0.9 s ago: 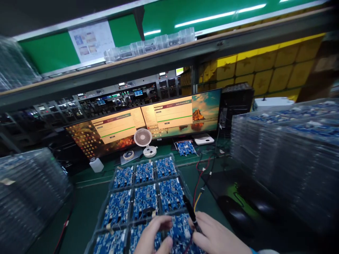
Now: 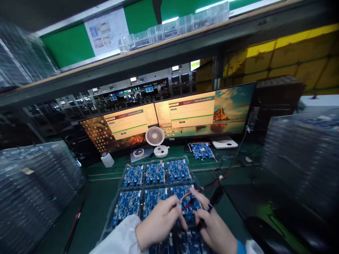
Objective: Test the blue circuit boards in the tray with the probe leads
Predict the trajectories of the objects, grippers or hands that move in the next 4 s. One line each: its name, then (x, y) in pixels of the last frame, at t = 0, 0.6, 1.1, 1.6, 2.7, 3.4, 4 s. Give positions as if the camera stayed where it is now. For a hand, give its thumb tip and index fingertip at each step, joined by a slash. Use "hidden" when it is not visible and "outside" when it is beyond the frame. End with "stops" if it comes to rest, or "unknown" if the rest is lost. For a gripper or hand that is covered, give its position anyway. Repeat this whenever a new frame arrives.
black marker pen: (206, 214) (214, 203) (199, 201) (195, 170) (193, 170) stops
red, black and yellow probe leads: (187, 200) (185, 200) (166, 168) (169, 174) (169, 164) (168, 165) (164, 165)
left hand: (181, 207)/(181, 214) (177, 206)/(177, 207) (153, 176)/(157, 177) (155, 171)/(158, 171) (160, 163)/(165, 164) (163, 162)/(165, 161) (144, 167)/(147, 161)
right hand: (203, 218)/(196, 221) (203, 206)/(200, 211) (198, 207)/(199, 213) (189, 176)/(188, 179) (187, 175)/(185, 178) (185, 178)/(187, 180) (187, 179)/(187, 182)

